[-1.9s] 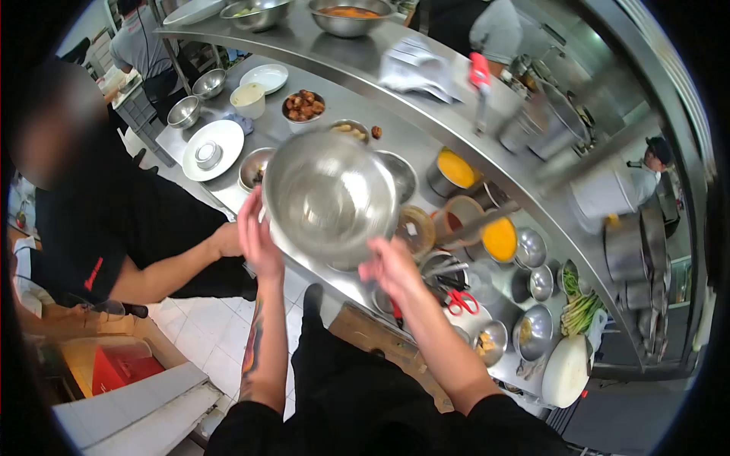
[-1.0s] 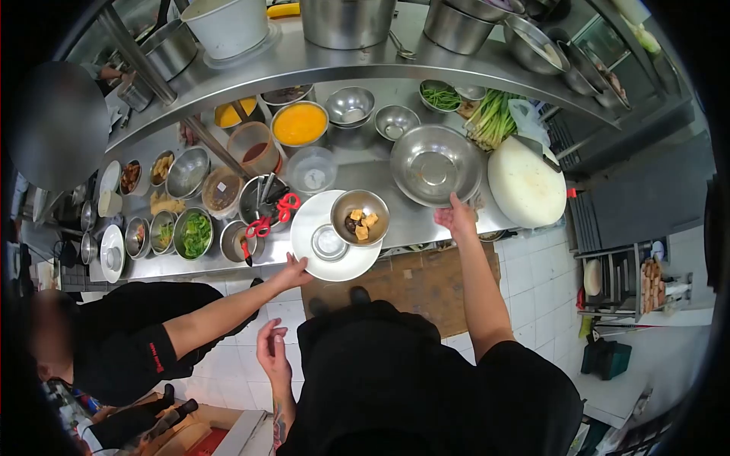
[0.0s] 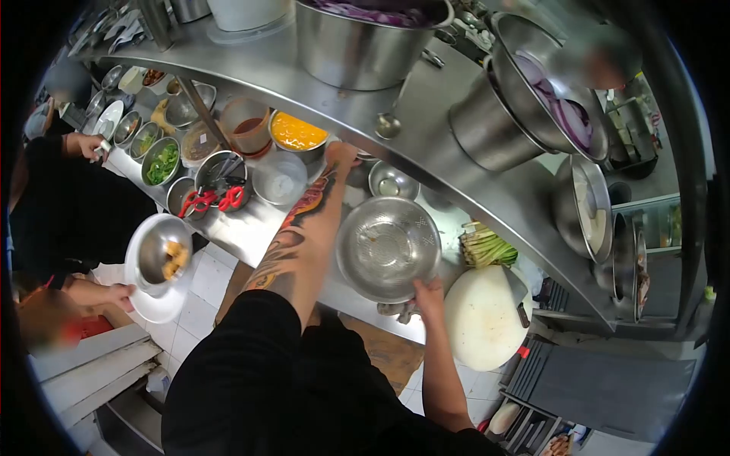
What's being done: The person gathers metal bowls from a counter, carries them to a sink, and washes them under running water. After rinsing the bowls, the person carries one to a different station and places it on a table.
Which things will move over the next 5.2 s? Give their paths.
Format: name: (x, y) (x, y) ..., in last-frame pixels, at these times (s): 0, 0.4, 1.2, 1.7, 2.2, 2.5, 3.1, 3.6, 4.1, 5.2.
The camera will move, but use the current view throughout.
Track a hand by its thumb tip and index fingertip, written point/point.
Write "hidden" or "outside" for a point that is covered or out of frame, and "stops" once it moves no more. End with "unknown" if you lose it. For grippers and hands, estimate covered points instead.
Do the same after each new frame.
large perforated steel bowl: (388, 249) (368, 224) (368, 224) (368, 224) (368, 224) (368, 224) (368, 224) hidden hidden hidden
medium steel bowl: (350, 145) (332, 158) (303, 299) (299, 307) (359, 320) (362, 266) (198, 397) outside outside outside
small steel bowl: hidden hidden hidden hidden (523, 215) (495, 282) (225, 371) outside outside outside
left hand: (354, 133)/(355, 143) (312, 171)/(315, 169) (285, 310)/(285, 305) (284, 316)/(286, 312) (328, 322)/(328, 317) (327, 287)/(330, 287) (208, 432)/(204, 426) outside outside outside
right hand: (416, 277)/(422, 267) (441, 215)/(432, 218) (520, 200)/(519, 202) (510, 198)/(511, 200) (532, 219)/(534, 218) (499, 291)/(500, 284) (213, 377)/(219, 374) outside outside outside

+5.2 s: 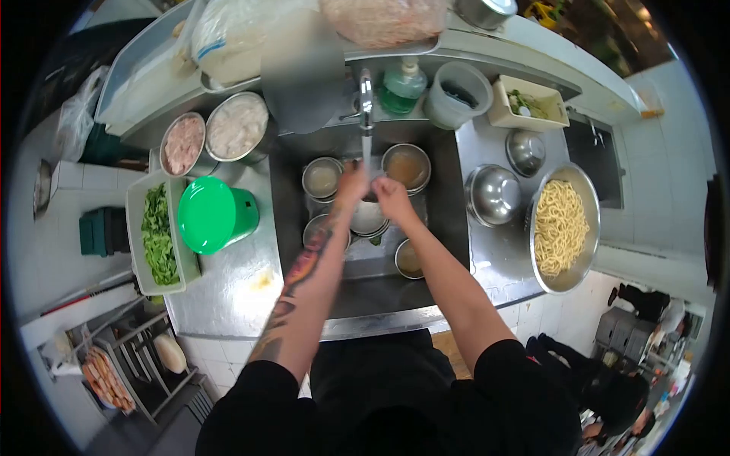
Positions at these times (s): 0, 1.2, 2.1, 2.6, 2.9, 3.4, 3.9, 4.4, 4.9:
medium steel bowl: (319, 234) (319, 234) (319, 234) (319, 234) (319, 234) (319, 234) (319, 234) (328, 231) (369, 204)
small steel bowl: (367, 217) (385, 183) (385, 183) (372, 189) (364, 181) (367, 188) (372, 192) (531, 154) (532, 154)
large steel bowl of noodles: (563, 228) (566, 232) (577, 260) stops
left hand: (365, 165)/(362, 164) (382, 196)/(368, 173) (374, 194)/(367, 170) (362, 198)/(354, 183) (360, 200)/(348, 178) (359, 197)/(354, 171) (360, 174)/(356, 164) (328, 247)/(329, 245) (383, 168)/(381, 164)
right hand: (369, 192)/(368, 192) (537, 237)/(545, 226) (411, 196)/(422, 188) (372, 190)/(378, 196) (374, 188)/(386, 187) (380, 213)/(367, 194) (374, 178)/(367, 178) (555, 143)/(554, 143) (374, 167)/(368, 170)

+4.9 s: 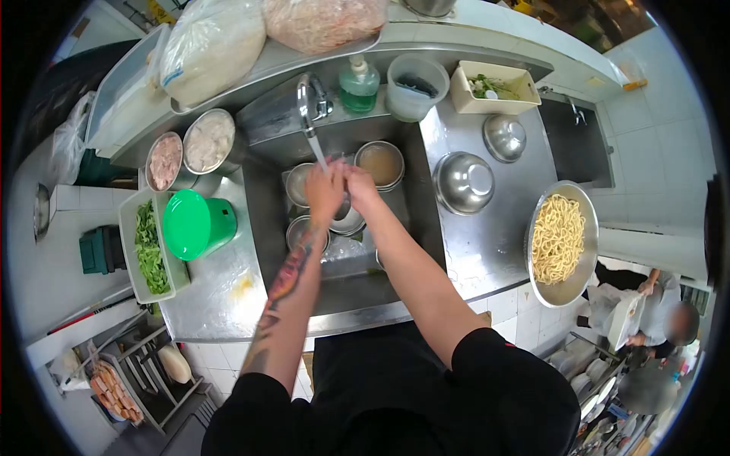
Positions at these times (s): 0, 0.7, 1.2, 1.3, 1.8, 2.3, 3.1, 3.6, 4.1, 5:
medium steel bowl: (339, 203) (334, 192) (328, 203) (339, 209) (472, 176) (465, 184) stops
medium steel bowl: (301, 185) (301, 185) (301, 185) (301, 185) (308, 184) (329, 167) (336, 194) (332, 192) (334, 193) (508, 145)
small steel bowl: (305, 235) (305, 235) (305, 235) (305, 235) (305, 235) (305, 235) (305, 235) (305, 235) (305, 235) (318, 251)
left hand: (344, 167)/(343, 163) (320, 192)/(315, 180) (307, 198)/(311, 192) (319, 177)/(321, 178) (297, 190)/(290, 186) (307, 177)/(303, 176) (322, 208)/(301, 183) (318, 205)/(299, 176) (320, 208)/(309, 179) (306, 231)/(299, 224)
right hand: (339, 167)/(335, 170) (326, 173)/(314, 185) (329, 235)/(320, 216) (337, 219)/(334, 200) (488, 164)/(495, 151) (383, 188)/(399, 170) (333, 202)/(341, 210) (352, 198)/(362, 193) (339, 221)/(330, 194) (542, 130)/(532, 129)

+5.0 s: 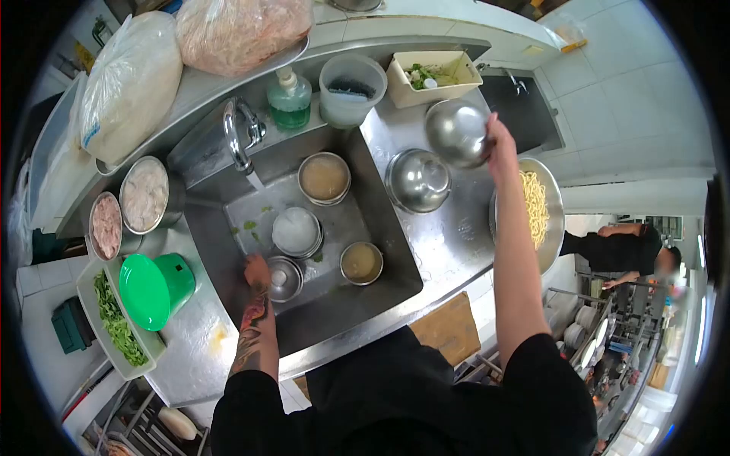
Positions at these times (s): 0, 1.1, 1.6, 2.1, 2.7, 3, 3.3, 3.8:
medium steel bowl: (459, 133) (449, 121) (421, 181) stops
small steel bowl: (282, 279) (278, 273) (281, 206) (287, 205) (282, 209) (288, 205) (335, 216) (451, 127)
medium steel bowl: hidden (292, 290) (292, 290) (292, 290) (292, 290) (292, 290) (289, 288) (264, 262)
left hand: (265, 262)/(256, 257) (265, 279)/(262, 252) (278, 227)/(257, 198) (277, 219)/(259, 200) (269, 215)/(263, 198) (282, 178)/(274, 170) (282, 260)/(267, 249) (237, 255)/(235, 248)
right hand: (493, 112)/(482, 112) (459, 103)/(477, 106) (449, 166)/(462, 153) (303, 205)/(310, 199) (303, 214)/(306, 196) (285, 180)/(280, 182) (354, 200)/(344, 177) (442, 108)/(449, 93)

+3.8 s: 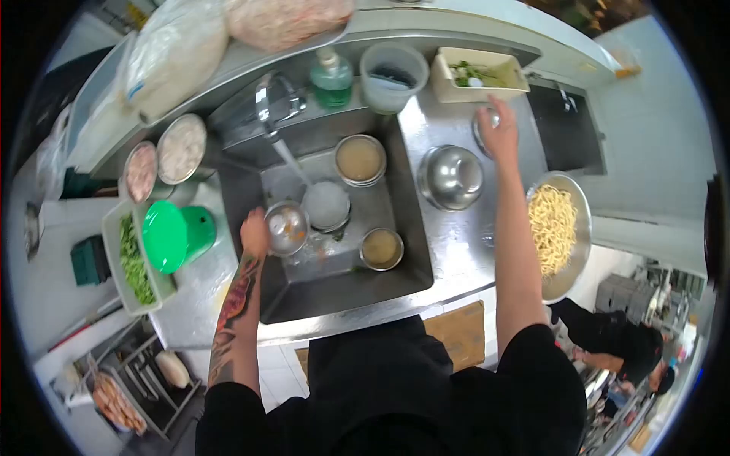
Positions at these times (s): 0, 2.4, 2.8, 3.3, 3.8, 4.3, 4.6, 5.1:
medium steel bowl: (284, 228) (317, 200) (303, 187) (349, 183) (446, 178) stops
small steel bowl: (326, 205) (326, 205) (326, 205) (326, 205) (327, 202) (300, 176) (291, 178) (291, 178)
left hand: (261, 218)/(261, 212) (290, 203)/(291, 188) (277, 194)/(270, 182) (302, 193)/(313, 198) (309, 199)/(303, 192) (308, 195)/(304, 180) (299, 193)/(299, 180) (310, 171)/(316, 163)
right hand: (480, 107)/(489, 94) (307, 190)/(304, 185) (288, 205)/(286, 201) (360, 183)/(349, 160) (438, 175)/(442, 156) (315, 177)/(306, 185) (312, 194)/(308, 196) (321, 166)/(312, 171)

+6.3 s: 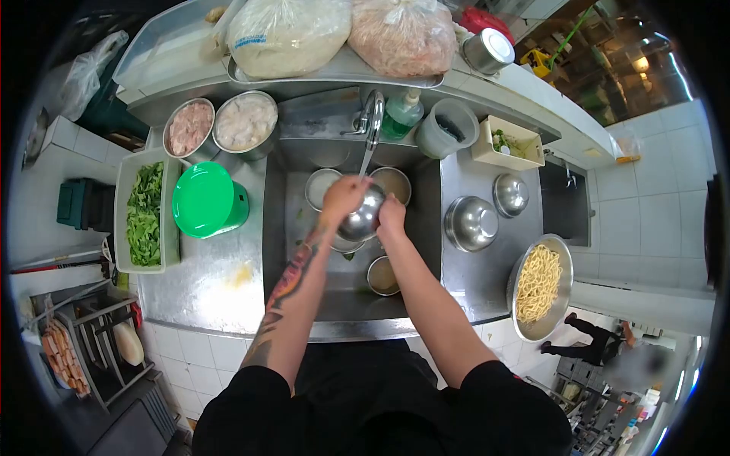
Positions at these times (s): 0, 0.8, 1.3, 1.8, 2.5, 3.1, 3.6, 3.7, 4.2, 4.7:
medium steel bowl: (360, 211) (344, 201) (346, 215) (351, 210) (475, 221) stops
medium steel bowl: (348, 239) (348, 239) (348, 239) (348, 239) (352, 227) (355, 199) (354, 207) (347, 204) (343, 207) (400, 217)
left hand: (368, 182)/(372, 182) (345, 216)/(325, 199) (335, 226)/(320, 206) (346, 183)/(342, 190) (336, 216)/(336, 207) (349, 222)/(332, 194) (341, 224)/(326, 197) (342, 222)/(323, 196) (325, 206)/(330, 203) (321, 205)/(312, 199)
right hand: (391, 189)/(380, 190) (355, 212)/(361, 215) (365, 211)/(371, 211) (354, 221)/(352, 212) (453, 221)/(459, 203) (359, 211)/(359, 215) (363, 212)/(368, 211) (352, 217)/(349, 225) (365, 224)/(368, 213) (422, 214)/(423, 200)

